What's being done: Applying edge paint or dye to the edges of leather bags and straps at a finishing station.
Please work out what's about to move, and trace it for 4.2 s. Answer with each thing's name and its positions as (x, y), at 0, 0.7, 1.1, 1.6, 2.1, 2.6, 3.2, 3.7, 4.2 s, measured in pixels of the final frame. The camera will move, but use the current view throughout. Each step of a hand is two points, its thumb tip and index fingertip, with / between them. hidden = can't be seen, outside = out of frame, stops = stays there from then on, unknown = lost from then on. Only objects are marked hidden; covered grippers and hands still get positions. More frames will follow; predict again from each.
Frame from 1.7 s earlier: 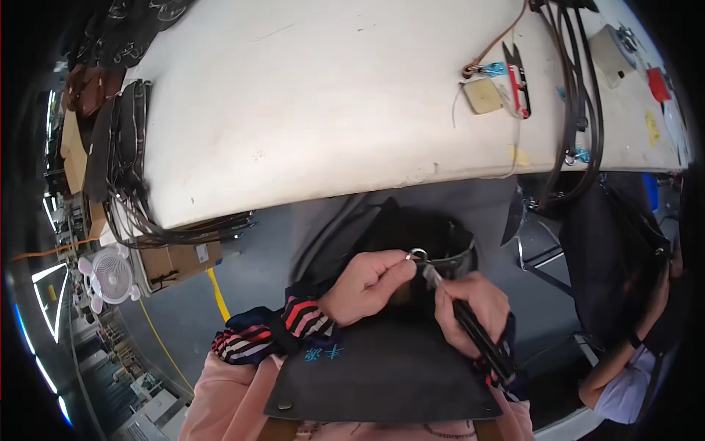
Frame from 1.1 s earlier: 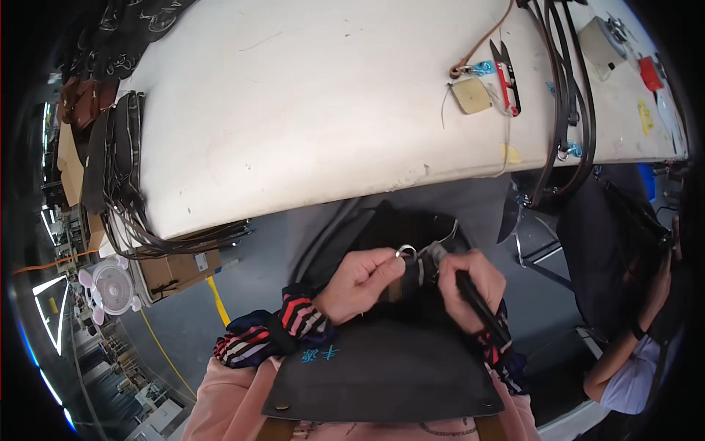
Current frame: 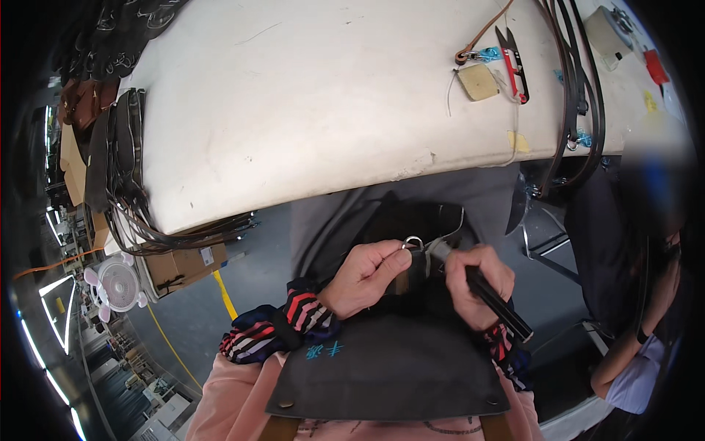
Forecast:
black-handled brush: (483, 291) (480, 287) (479, 296) (486, 284) (476, 294) (475, 300) (513, 270) (490, 300) (495, 295)
black bag with plaid lining: (414, 260) (413, 259) (413, 258) (413, 257) (411, 259) (411, 259) (421, 261) (427, 253) (425, 250)
left hand: (408, 256)/(409, 273) (404, 254)/(403, 274) (406, 252)/(406, 273) (403, 252)/(405, 273) (403, 251)/(407, 271) (404, 252)/(414, 265) (420, 271)/(442, 262) (431, 278)/(452, 258) (425, 286)/(451, 266)
right hand: (452, 262)/(457, 261) (451, 260)/(457, 262) (443, 272)/(451, 270) (455, 255)/(460, 257) (440, 268)/(450, 268) (440, 273)/(447, 272) (490, 240)/(493, 228) (455, 273)/(463, 267) (458, 271)/(465, 270)

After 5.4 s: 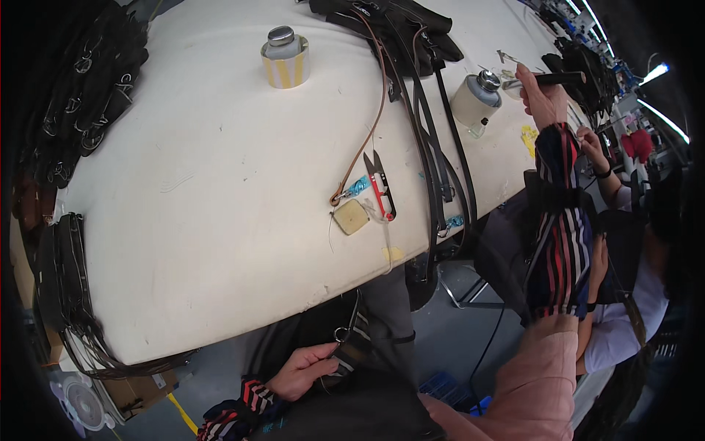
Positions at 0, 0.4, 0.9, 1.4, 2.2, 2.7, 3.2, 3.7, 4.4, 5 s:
black-handled brush: (544, 79) (516, 62) (470, 293) (404, 381) (412, 367) (392, 377) (434, 343) (399, 363) (389, 362) (403, 344)
black bag with plaid lining: (328, 344) (325, 344) (343, 344) (343, 348) (342, 345) (336, 342) (344, 355) (339, 357) stops
left hand: (335, 364)/(351, 350) (330, 363)/(343, 350) (346, 362)/(358, 344) (354, 369)/(366, 346) (351, 375)/(364, 345) (349, 373)/(362, 343) (339, 373)/(355, 348) (335, 364)/(347, 357) (324, 358)/(338, 350) (321, 354)/(337, 352)
right hand: (516, 64)/(517, 80) (497, 56)/(497, 70) (439, 276)/(440, 266) (373, 362)/(376, 364) (380, 355)/(382, 354) (360, 367)/(362, 367) (402, 328)/(405, 331) (363, 352)/(372, 354) (354, 353)/(363, 353) (369, 331)/(377, 335)

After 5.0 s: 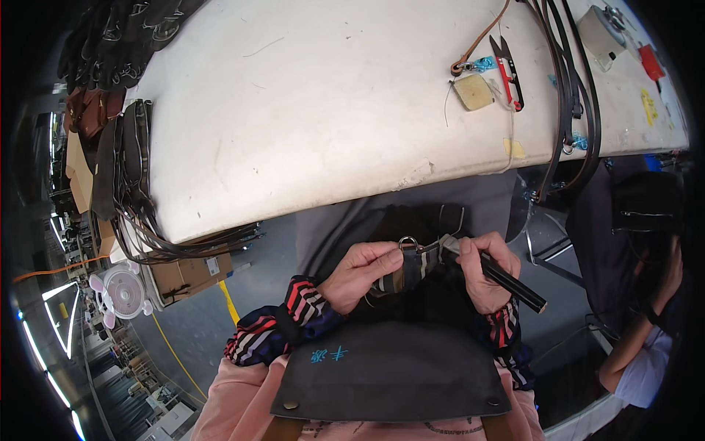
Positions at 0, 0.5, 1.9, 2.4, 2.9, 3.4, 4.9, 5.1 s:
black-handled brush: (495, 271) (497, 260) (459, 308) (532, 307) (459, 243) (317, 180) (520, 294) (526, 293)
black bag with plaid lining: (413, 262) (413, 262) (414, 254) (400, 252) (211, 151) (244, 182) (447, 290) (453, 290)
left hand: (400, 254)/(418, 258) (400, 250)/(412, 262) (407, 287)/(435, 260) (355, 283)/(396, 236) (218, 226)/(202, 176) (262, 294)/(261, 262) (471, 261)/(462, 271) (472, 269)/(467, 278)
right hand: (462, 242)/(469, 250) (467, 231)/(474, 240) (430, 280)/(435, 280) (492, 276)/(497, 263) (419, 216)/(426, 183) (286, 167)/(289, 140) (492, 270)/(491, 272) (499, 273)/(501, 271)

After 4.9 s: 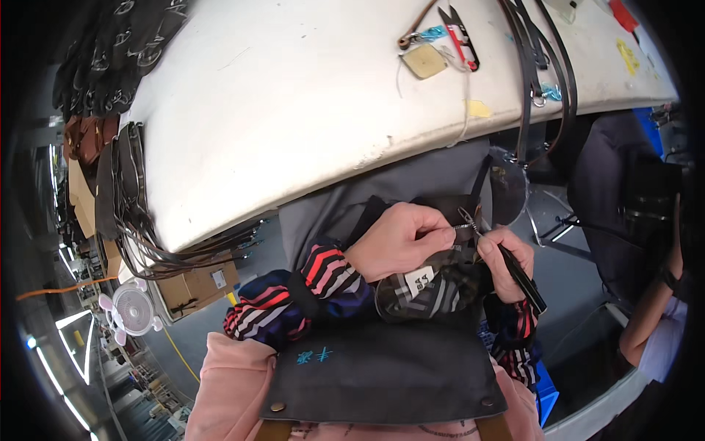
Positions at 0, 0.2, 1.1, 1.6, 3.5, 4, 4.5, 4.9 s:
black-handled brush: (514, 268) (521, 266) (530, 293) (608, 225) (547, 287) (532, 278) (532, 272) (510, 289)
black bag with plaid lining: (432, 270) (439, 270) (455, 264) (464, 260) (454, 258) (458, 256) (456, 259) (452, 257)
left hand: (452, 236)/(444, 248) (456, 245)/(453, 256) (472, 249)/(463, 265) (467, 243)/(458, 258) (469, 236)/(468, 248) (471, 236)/(465, 253) (474, 238)/(469, 252) (465, 235)/(459, 247)
right hand: (479, 245)/(479, 247) (488, 248)/(490, 245) (504, 257)/(496, 264) (585, 172)/(586, 176) (532, 248)/(534, 258) (505, 252)/(511, 260) (504, 248)/(507, 257) (495, 247)/(500, 257)

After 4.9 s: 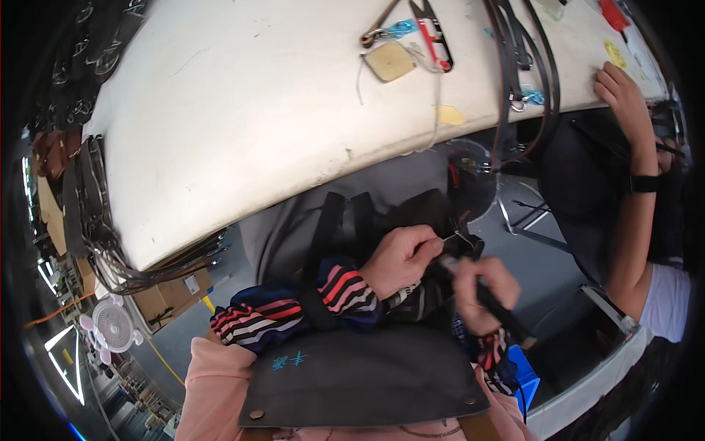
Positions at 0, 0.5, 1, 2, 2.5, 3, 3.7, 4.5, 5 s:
black-handled brush: (486, 299) (504, 284) (461, 309) (492, 284) (503, 282) (483, 301) (482, 300) (493, 285) (504, 280)
right hand: (470, 256)/(476, 267) (477, 249)/(482, 263) (434, 274)/(443, 282) (470, 244)/(472, 257) (477, 246)/(483, 261) (455, 268)/(462, 280) (456, 262)/(462, 271) (469, 248)/(475, 261) (479, 244)/(483, 259)

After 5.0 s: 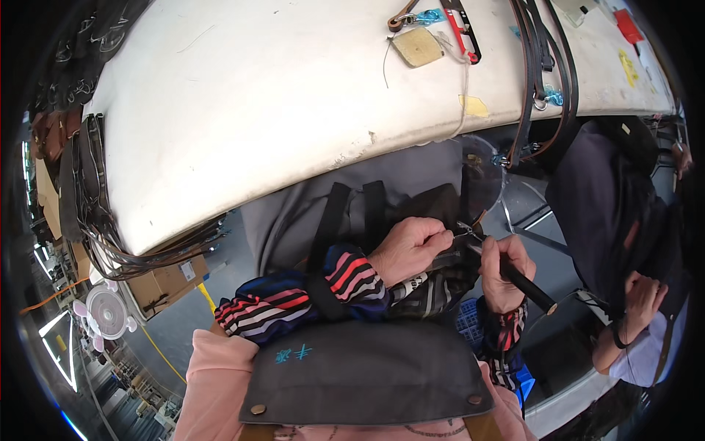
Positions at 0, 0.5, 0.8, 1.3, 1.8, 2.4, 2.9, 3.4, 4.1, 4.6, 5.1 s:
black-handled brush: (511, 276) (497, 291) (474, 306) (504, 287) (489, 283) (554, 296) (466, 283) (501, 263) (495, 269) (539, 269) (492, 314)
black bag with plaid lining: (430, 262) (430, 263) (427, 260) (429, 263) (427, 263) (430, 266) (385, 269) (397, 285) (415, 279) (435, 269) (433, 252)
left hand: (451, 236)/(434, 252) (449, 237)/(433, 253) (445, 237)/(429, 253) (447, 239)/(431, 255) (445, 237)/(431, 252) (444, 240)/(431, 257) (372, 247)/(374, 254) (405, 284)/(415, 271) (417, 292)/(401, 287) (428, 253)/(417, 263) (425, 244)/(415, 257)
right hand: (488, 238)/(491, 253) (462, 256)/(467, 265) (446, 275)/(452, 283) (469, 253)/(471, 267) (470, 247)/(475, 264) (542, 261)/(537, 252) (443, 246)/(446, 234) (454, 219)/(457, 213) (460, 224)/(470, 220) (509, 240)/(510, 204) (469, 268)/(461, 264)

